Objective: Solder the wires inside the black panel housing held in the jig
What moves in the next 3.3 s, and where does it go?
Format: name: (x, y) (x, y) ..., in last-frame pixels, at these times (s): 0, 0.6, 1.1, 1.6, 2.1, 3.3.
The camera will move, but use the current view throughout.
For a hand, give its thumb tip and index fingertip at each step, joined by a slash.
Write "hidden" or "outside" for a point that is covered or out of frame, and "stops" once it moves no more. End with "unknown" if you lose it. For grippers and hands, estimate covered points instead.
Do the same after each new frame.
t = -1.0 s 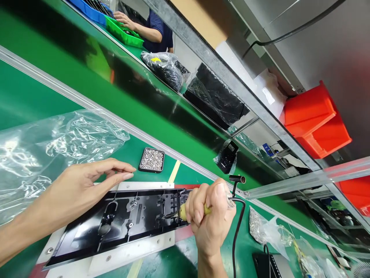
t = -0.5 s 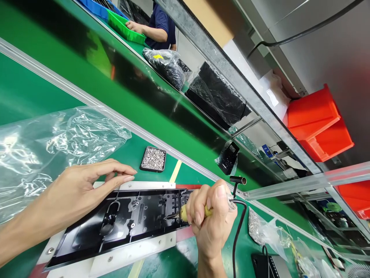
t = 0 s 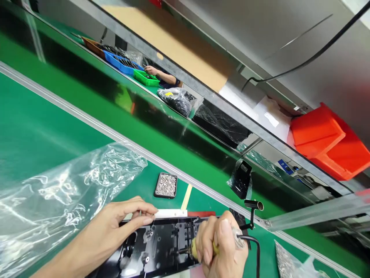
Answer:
left hand: (153, 214)/(151, 217) (158, 217)/(153, 227) unknown

